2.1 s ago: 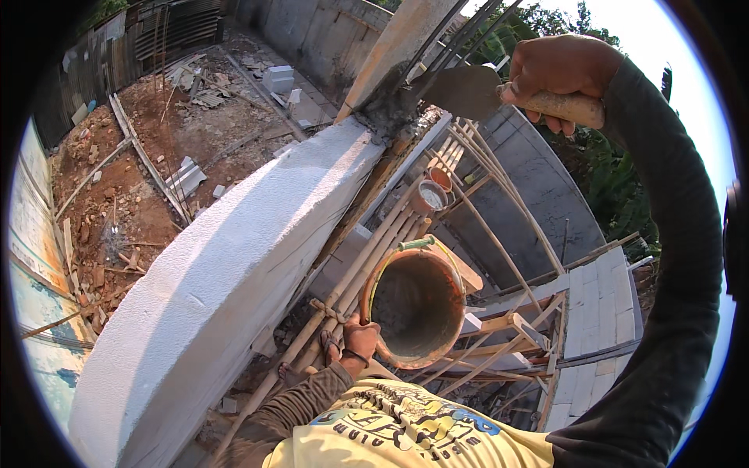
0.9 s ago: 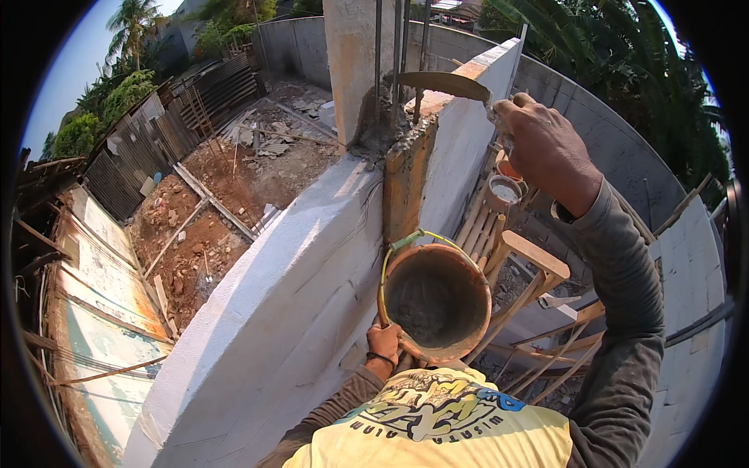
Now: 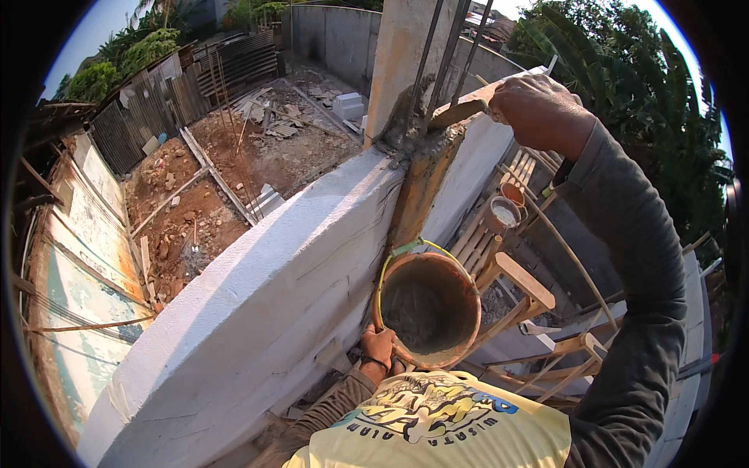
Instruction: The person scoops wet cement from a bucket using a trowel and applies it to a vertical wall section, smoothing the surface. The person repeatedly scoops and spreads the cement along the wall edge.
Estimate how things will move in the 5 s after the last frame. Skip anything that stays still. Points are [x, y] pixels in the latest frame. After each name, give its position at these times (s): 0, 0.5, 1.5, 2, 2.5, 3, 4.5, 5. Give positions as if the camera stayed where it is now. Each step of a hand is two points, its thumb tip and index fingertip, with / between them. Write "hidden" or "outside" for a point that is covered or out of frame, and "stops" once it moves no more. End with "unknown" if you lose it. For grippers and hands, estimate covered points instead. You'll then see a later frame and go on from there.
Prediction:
metal trowel with wooden handle: [474, 109] [487, 79] [529, 114] [456, 123] [458, 115] [523, 161] [528, 106] [492, 81]
left hand: [391, 336]/[387, 323] [388, 331]/[384, 321] [388, 335]/[386, 322] [391, 341]/[389, 331] [386, 338]/[385, 323] [377, 336]/[376, 316] [388, 325]/[383, 312] [401, 317]/[398, 308]
right hand: [526, 116]/[506, 108] [534, 81]/[514, 74] [583, 162]/[566, 134] [519, 158]/[503, 139] [525, 137]/[512, 129] [557, 211]/[549, 181] [565, 136]/[556, 114] [532, 108]/[517, 83]

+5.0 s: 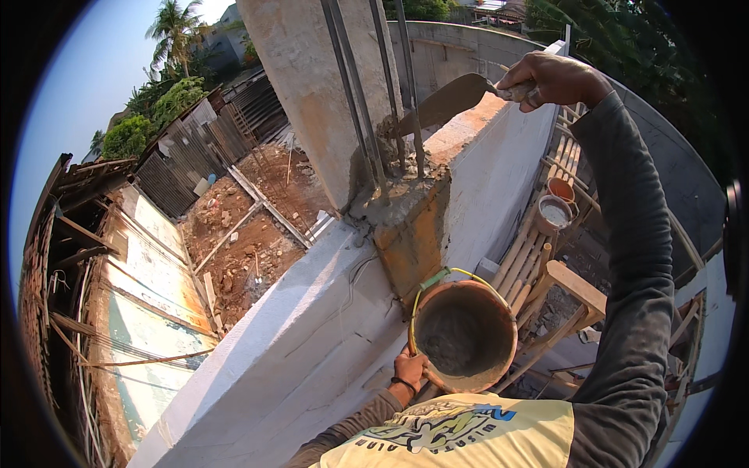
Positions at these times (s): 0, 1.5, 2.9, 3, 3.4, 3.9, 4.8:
orange cement bucket with yellow handle: [463, 335] [469, 325] [468, 361] [468, 363] [469, 366] [465, 361] [457, 361]
metal trowel with wooden handle: [470, 91] [493, 143] [466, 227] [458, 224] [524, 226] [474, 199] [470, 375]
left hand: [426, 357]/[423, 348] [434, 348]/[431, 338] [432, 380]/[429, 364] [430, 382]/[427, 365] [432, 383]/[430, 371] [425, 375]/[421, 367] [417, 373]/[415, 365]
right hand: [527, 112]/[502, 84] [541, 166]/[515, 140] [438, 263]/[458, 278] [427, 260]/[450, 275] [515, 262]/[536, 283] [478, 214]/[493, 217] [488, 393]/[492, 389]

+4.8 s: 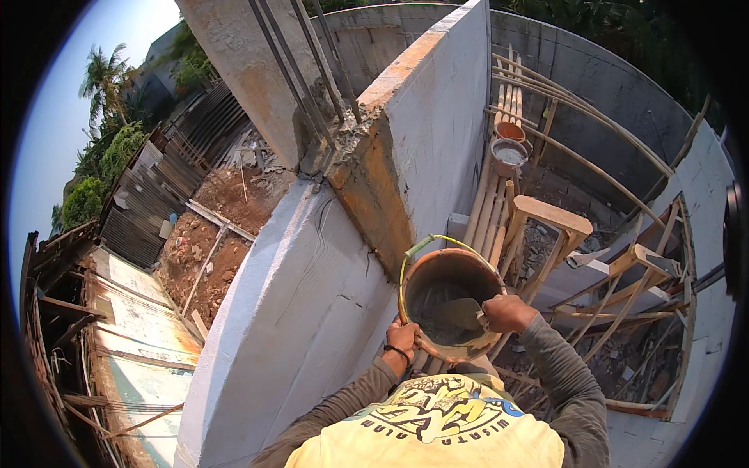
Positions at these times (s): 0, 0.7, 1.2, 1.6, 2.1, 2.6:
orange cement bucket with yellow handle: [453, 303] [439, 315] [447, 308] [447, 313] [441, 318] [447, 305]
metal trowel with wooden handle: [470, 315] [469, 315] [435, 136] [511, 211] [435, 326] [488, 324]
left hand: [417, 326]/[413, 318] [405, 344]/[400, 332] [413, 338]/[408, 326] [412, 340]/[408, 325] [408, 347]/[405, 335] [440, 341]/[429, 331]
right hand: [493, 323]/[496, 318] [493, 341]/[485, 326] [467, 140]/[460, 139] [556, 239]/[536, 220] [431, 325]/[432, 308] [442, 268]/[440, 269]

